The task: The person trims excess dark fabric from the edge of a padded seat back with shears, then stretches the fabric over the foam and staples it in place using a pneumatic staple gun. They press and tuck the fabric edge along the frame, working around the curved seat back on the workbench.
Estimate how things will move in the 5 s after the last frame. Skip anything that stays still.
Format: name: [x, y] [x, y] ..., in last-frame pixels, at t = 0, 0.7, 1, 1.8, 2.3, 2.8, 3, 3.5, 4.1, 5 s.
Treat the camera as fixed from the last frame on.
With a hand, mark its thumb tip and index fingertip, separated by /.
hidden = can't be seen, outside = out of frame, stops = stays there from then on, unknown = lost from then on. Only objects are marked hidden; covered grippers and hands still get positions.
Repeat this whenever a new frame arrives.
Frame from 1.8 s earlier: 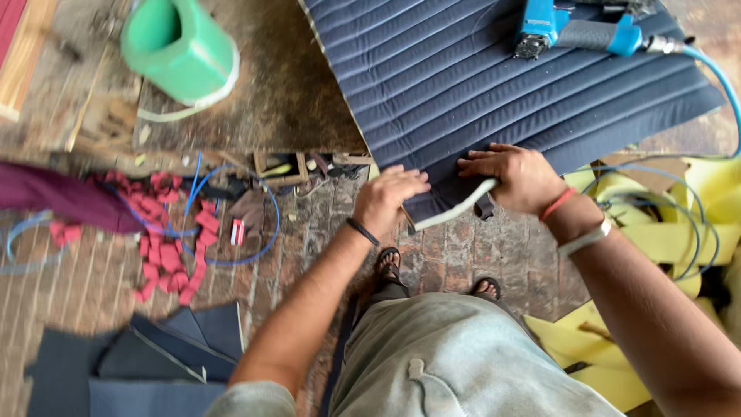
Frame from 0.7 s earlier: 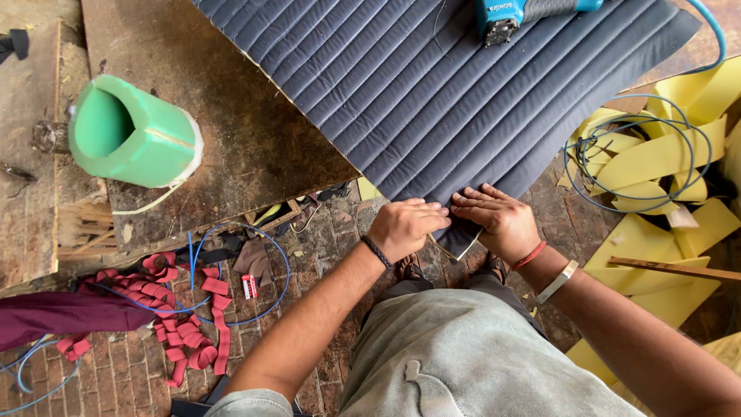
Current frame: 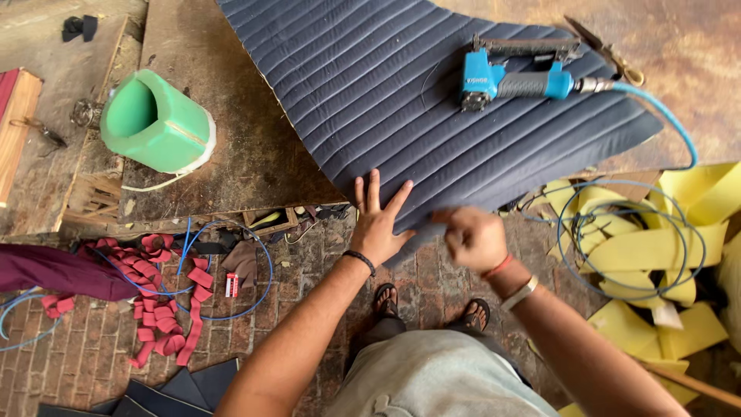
padded seat back with dark quilted fabric: [405, 98] [441, 116] [434, 134] [412, 121] [440, 112] [441, 114] [439, 116] [444, 123] [455, 116] [432, 134]
blue pneumatic staple gun: [513, 76] [482, 200] [423, 282] [555, 223] [565, 205] [558, 210] [549, 223] [552, 226] [608, 188] [504, 255]
left hand: [413, 234]/[410, 182] [390, 244]/[411, 186] [377, 242]/[410, 195] [448, 194]/[441, 151] [526, 188]/[535, 134] [529, 187]/[548, 127] [528, 189]/[546, 128] [546, 186]/[555, 127] [593, 146]/[624, 104] [460, 220]/[473, 176]
right hand: [453, 224]/[441, 223] [479, 227]/[494, 188] [419, 310]/[423, 297] [552, 211]/[549, 213] [561, 187]/[577, 180] [558, 212]/[562, 212] [561, 239]/[572, 220] [565, 247]/[566, 234] [620, 201]/[624, 183] [506, 275]/[506, 264]

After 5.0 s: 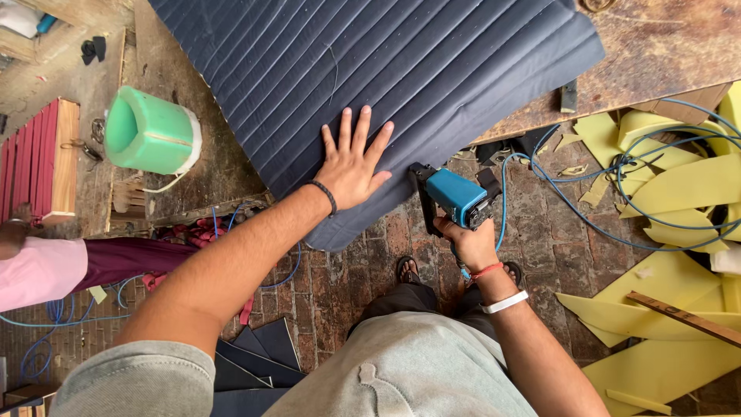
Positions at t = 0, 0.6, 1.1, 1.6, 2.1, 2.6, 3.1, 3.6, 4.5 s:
padded seat back with dark quilted fabric: [353, 81] [350, 89] [324, 75] [300, 34] outside [360, 9] [373, 50] [390, 60] [359, 61]
blue pneumatic staple gun: [452, 199] [422, 202] [504, 210] [629, 124] outside outside stops
large brass-handled shears: [595, 5] [595, 5] [595, 5] [595, 5] [595, 5] outside outside outside [507, 47]
left hand: [388, 171]/[389, 122] [382, 181]/[391, 124] [392, 188]/[385, 126] [515, 84]/[515, 19] [571, 2]/outside [550, 13]/[548, 17] [568, 12]/[571, 26] [567, 19]/[567, 29] [592, 38]/[577, 48]
right hand: [439, 221]/[442, 210] [408, 223]/[414, 218] [491, 240]/[505, 230] [610, 135]/[636, 102] outside outside outside outside [562, 34]/[575, 21]

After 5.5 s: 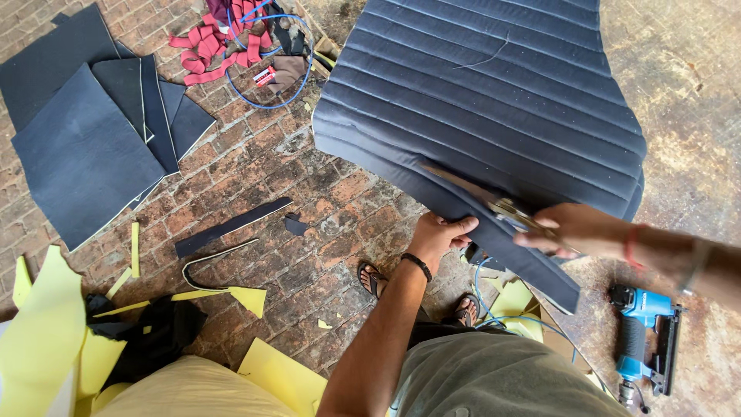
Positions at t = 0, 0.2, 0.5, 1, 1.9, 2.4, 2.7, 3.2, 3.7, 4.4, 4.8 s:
padded seat back with dark quilted fabric: [480, 98] [482, 92] [476, 88] [473, 76] [470, 66] [483, 101] [483, 101] [519, 113] [521, 114] [523, 93] [519, 100]
large brass-handled shears: [500, 207] [485, 200] [457, 182] [436, 172] [383, 153] [372, 184] [498, 209] [650, 258] [610, 247] stops
long dark fabric offcut strip: [498, 241] [481, 230] [473, 228] [431, 201] [406, 196] [378, 231] [422, 241] stops
left hand: [473, 222]/[467, 222] [472, 225]/[465, 225] [471, 229]/[464, 223] [400, 173]/[399, 173] [397, 202]/[391, 195] [374, 231]/[369, 217] [317, 212]/[280, 203] [579, 259]/[597, 239] [572, 260]/[578, 258] [569, 270]/[584, 264] [566, 275]/[565, 266]
right hand: [518, 246]/[535, 251] [498, 237]/[530, 246] [466, 215]/[495, 222] [444, 201]/[470, 211] [375, 176]/[403, 180] [361, 208]/[384, 209] [491, 241]/[516, 247] [644, 264]/[635, 272] [570, 282]/[569, 269] [544, 264]/[534, 261] [545, 264]/[541, 261]

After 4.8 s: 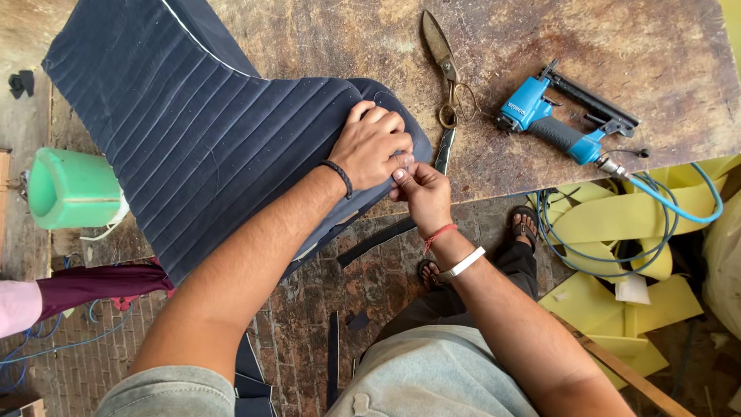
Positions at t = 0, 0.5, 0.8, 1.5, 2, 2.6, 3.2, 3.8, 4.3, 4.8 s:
padded seat back with dark quilted fabric: [214, 145] [218, 137] [221, 145] [222, 147] [219, 151] [219, 142] [222, 148] [231, 151] [238, 154] [236, 158]
blue pneumatic staple gun: [562, 116] [567, 106] [539, 128] [418, 229] [424, 231] [380, 229] [365, 258] [326, 270] [312, 277] [302, 280]
left hand: [407, 160]/[399, 156] [400, 163]/[389, 138] [401, 168]/[389, 143] [386, 171]/[389, 146] [361, 184]/[348, 131] [338, 180]/[349, 137] [309, 225]/[295, 178] [306, 226]/[293, 182] [290, 233]/[281, 195] [290, 234]/[284, 196]
right hand: [397, 169]/[394, 170] [510, 135]/[539, 101] [512, 149]/[544, 106] [407, 219]/[402, 208] [418, 215]/[408, 204] [400, 195]/[381, 205] [379, 226]/[358, 237] [337, 255]/[335, 252] [341, 247]/[323, 256] [340, 244]/[318, 255]

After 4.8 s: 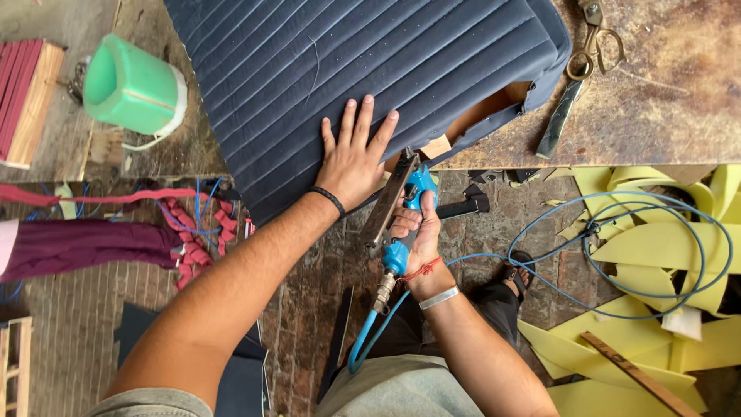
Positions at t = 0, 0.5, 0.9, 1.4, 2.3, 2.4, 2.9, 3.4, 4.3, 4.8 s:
padded seat back with dark quilted fabric: [336, 70] [324, 74] [327, 78] [323, 85] [312, 107] [310, 109] [317, 116] [313, 116] [282, 40] [288, 28]
blue pneumatic staple gun: [403, 208] [404, 217] [403, 218] [399, 230] [351, 245] [353, 245] [348, 253] [355, 257] [546, 159] [360, 7]
left hand: [378, 166]/[392, 113] [368, 180]/[373, 128] [362, 188]/[370, 132] [342, 196]/[337, 143] [332, 199]/[336, 154] [321, 216]/[324, 173] [309, 220]/[316, 174] [304, 237]/[312, 182] [545, 64]/[556, 11] [277, 120]/[259, 95]
right hand: [433, 188]/[404, 196] [429, 192]/[401, 202] [414, 190]/[398, 207] [396, 216]/[385, 223] [371, 223]/[352, 233] [372, 225]/[352, 236] [356, 228]/[341, 243] [348, 239]/[341, 249] [527, 211]/[563, 151] [372, 58]/outside

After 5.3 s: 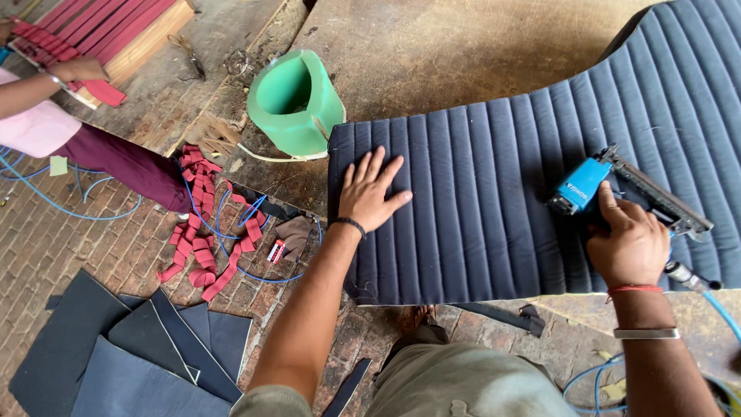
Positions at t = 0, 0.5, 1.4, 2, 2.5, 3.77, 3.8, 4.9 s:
padded seat back with dark quilted fabric: [533, 191] [518, 198] [536, 213] [588, 199] [623, 214] [637, 298] [631, 302] [642, 298]
blue pneumatic staple gun: [619, 197] [620, 198] [608, 225] [605, 238] [628, 291] outside stops
left hand: [410, 195]/[400, 156] [389, 197]/[379, 160] [348, 198]/[345, 191] [369, 259]/[385, 253] [386, 257]/[404, 251] [570, 409]/[561, 392] [571, 408]/[561, 388] [604, 411]/[603, 409]
right hand: [595, 222]/[601, 192] [602, 234]/[614, 201] [575, 243]/[595, 202] [579, 266]/[580, 220] [597, 319]/[620, 279] outside/[634, 407] outside/[627, 411] [599, 388]/[588, 379]

